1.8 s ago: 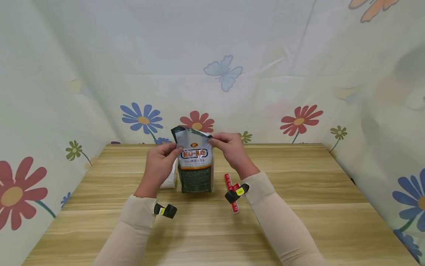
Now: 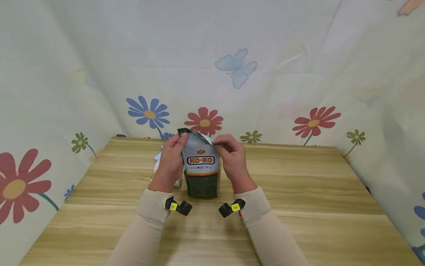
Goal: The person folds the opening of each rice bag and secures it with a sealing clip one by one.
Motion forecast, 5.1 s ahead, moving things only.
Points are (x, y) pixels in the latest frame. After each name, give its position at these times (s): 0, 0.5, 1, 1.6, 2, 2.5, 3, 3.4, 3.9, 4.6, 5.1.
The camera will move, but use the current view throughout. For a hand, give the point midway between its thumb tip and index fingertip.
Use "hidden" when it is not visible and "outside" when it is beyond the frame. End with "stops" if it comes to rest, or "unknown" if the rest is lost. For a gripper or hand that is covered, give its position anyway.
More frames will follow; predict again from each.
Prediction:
left hand: (187, 134) (191, 135) (196, 141) (194, 139) (191, 138) (199, 146) stops
right hand: (210, 142) (206, 148) (204, 142) (201, 146) (206, 147) (207, 145) (207, 144) (219, 143) (231, 157) (237, 173) (239, 179)

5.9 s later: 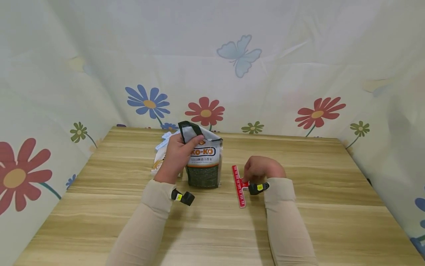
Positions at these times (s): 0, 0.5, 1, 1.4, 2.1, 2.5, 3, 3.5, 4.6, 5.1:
red sealing clip: (240, 185) (243, 180) (240, 174) (242, 166) (243, 155) (244, 152) (244, 151) (244, 149) (238, 149) (235, 148)
right hand: (239, 179) (239, 175) (237, 169) (237, 161) (240, 151) (242, 148) (244, 145) (244, 142) (237, 142) (234, 141)

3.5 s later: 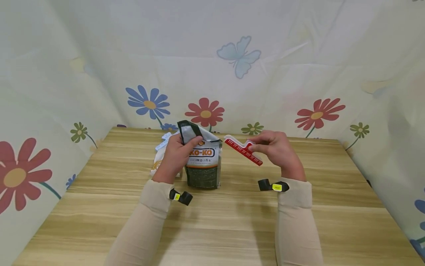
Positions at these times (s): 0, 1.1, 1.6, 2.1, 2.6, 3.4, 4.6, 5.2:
red sealing clip: (244, 149) (238, 149) (235, 148) (233, 147) (230, 147) (225, 145) (218, 143) (216, 142)
right hand: (243, 143) (237, 142) (234, 142) (231, 141) (229, 141) (225, 140) (219, 137) (217, 137)

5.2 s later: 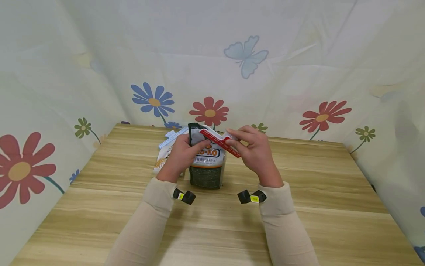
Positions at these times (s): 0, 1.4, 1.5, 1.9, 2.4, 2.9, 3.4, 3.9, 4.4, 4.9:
green and silver KO-KO rice bag: (207, 161) (207, 162) (207, 162) (207, 162) (206, 160) (207, 158) (206, 158) (211, 155) (223, 155) (223, 158)
red sealing clip: (221, 142) (214, 140) (214, 140) (213, 139) (206, 131) (210, 131) (210, 132) (217, 121) (229, 122) (229, 132)
left hand: (207, 139) (209, 142) (209, 143) (209, 143) (205, 137) (197, 144) (195, 160) (200, 158) (212, 156) (209, 155)
right hand: (222, 137) (217, 136) (216, 136) (216, 136) (218, 131) (225, 137) (211, 160) (215, 157) (227, 155) (228, 157)

